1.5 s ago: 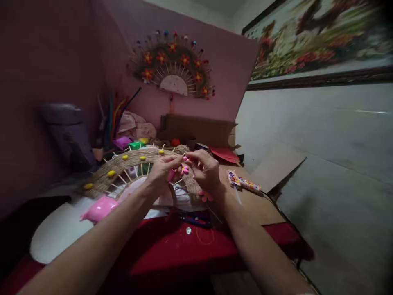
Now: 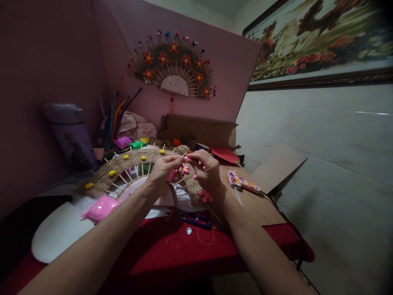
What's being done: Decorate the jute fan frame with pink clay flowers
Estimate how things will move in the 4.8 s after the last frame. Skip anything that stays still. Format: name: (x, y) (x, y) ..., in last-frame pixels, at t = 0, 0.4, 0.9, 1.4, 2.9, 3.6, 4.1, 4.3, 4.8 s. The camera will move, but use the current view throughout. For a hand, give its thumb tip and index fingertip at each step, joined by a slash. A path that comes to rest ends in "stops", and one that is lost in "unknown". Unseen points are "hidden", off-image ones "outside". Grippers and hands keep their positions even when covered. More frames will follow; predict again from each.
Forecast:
left hand: (187, 157)/(185, 163) (186, 156)/(184, 161) (183, 151)/(182, 158) (164, 150)/(164, 152) (181, 162)/(183, 160) (184, 161)/(186, 161) (186, 156)/(186, 160) (186, 154)/(185, 157) (190, 159)/(188, 161)
right hand: (188, 160)/(185, 159) (189, 160)/(185, 160) (190, 160)/(187, 159) (192, 157)/(190, 158) (181, 160)/(181, 161) (185, 160)/(184, 160) (194, 164)/(182, 151) (192, 165)/(180, 152) (184, 159)/(183, 159)

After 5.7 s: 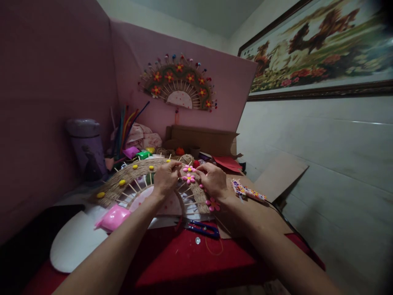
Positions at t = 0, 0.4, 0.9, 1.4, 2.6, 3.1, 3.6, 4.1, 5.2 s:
left hand: (181, 165)/(183, 165) (180, 168)/(183, 169) (183, 171)/(185, 169) (186, 172)/(188, 171) (193, 166)/(190, 171) (194, 166)/(190, 173) (196, 167)/(192, 174) (184, 166)/(185, 171) (185, 174)/(187, 173)

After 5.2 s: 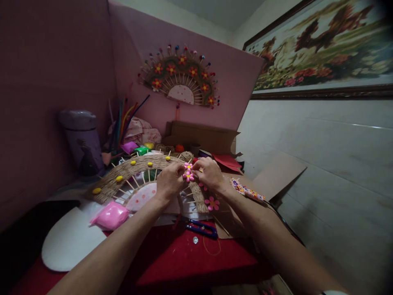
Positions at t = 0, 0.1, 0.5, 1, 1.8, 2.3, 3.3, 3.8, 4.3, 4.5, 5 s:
right hand: (192, 170)/(193, 172) (192, 170)/(193, 172) (190, 170)/(194, 172) (192, 170)/(193, 172) (188, 168)/(189, 169) (197, 169)/(187, 169) (195, 169)/(189, 171) (196, 168)/(188, 171) (203, 168)/(192, 168) (197, 171)/(191, 173) (195, 171)/(189, 173)

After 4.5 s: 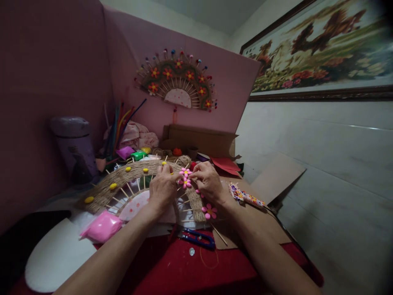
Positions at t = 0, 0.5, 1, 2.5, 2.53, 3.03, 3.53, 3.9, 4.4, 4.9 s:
right hand: (195, 177)/(188, 179) (192, 177)/(187, 179) (192, 179)/(188, 180) (197, 175)/(189, 176) (196, 175)/(189, 177) (195, 177)/(187, 180) (213, 167)/(205, 166) (221, 163)/(220, 168) (201, 169)/(203, 166) (203, 164)/(204, 163)

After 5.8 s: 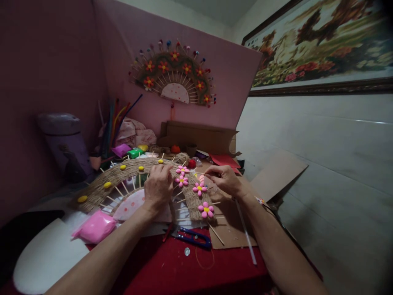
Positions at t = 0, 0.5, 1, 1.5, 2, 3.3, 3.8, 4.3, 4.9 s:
left hand: (169, 173)/(174, 167) (173, 175)/(176, 173) stops
right hand: (206, 175)/(204, 178) (205, 180)/(201, 180) stops

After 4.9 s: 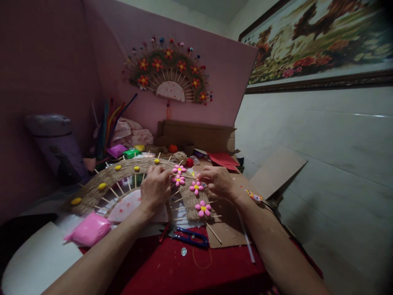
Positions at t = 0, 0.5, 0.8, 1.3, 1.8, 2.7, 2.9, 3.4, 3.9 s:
pink clay lump: hidden hidden hidden hidden hidden (149, 163) (147, 162) (170, 165) (178, 179)
thin wooden sticks: (190, 175) (191, 173) (192, 171) (192, 172) (204, 152) (201, 153) (201, 154) (197, 156) hidden
left hand: (169, 176)/(174, 175) (167, 174)/(171, 171) (165, 173)/(169, 170) (166, 174)/(170, 172) (165, 172)/(169, 168) (162, 159)/(153, 154) (159, 157)/(152, 153) (178, 167)/(174, 161) (188, 179)/(185, 178)
right hand: (203, 181)/(197, 181) (202, 178)/(198, 177) (207, 175)/(200, 175) (207, 176)/(201, 176) (217, 161)/(213, 161) (216, 159)/(213, 158) (215, 159)/(212, 158) (207, 165)/(201, 162) (189, 184)/(182, 179)

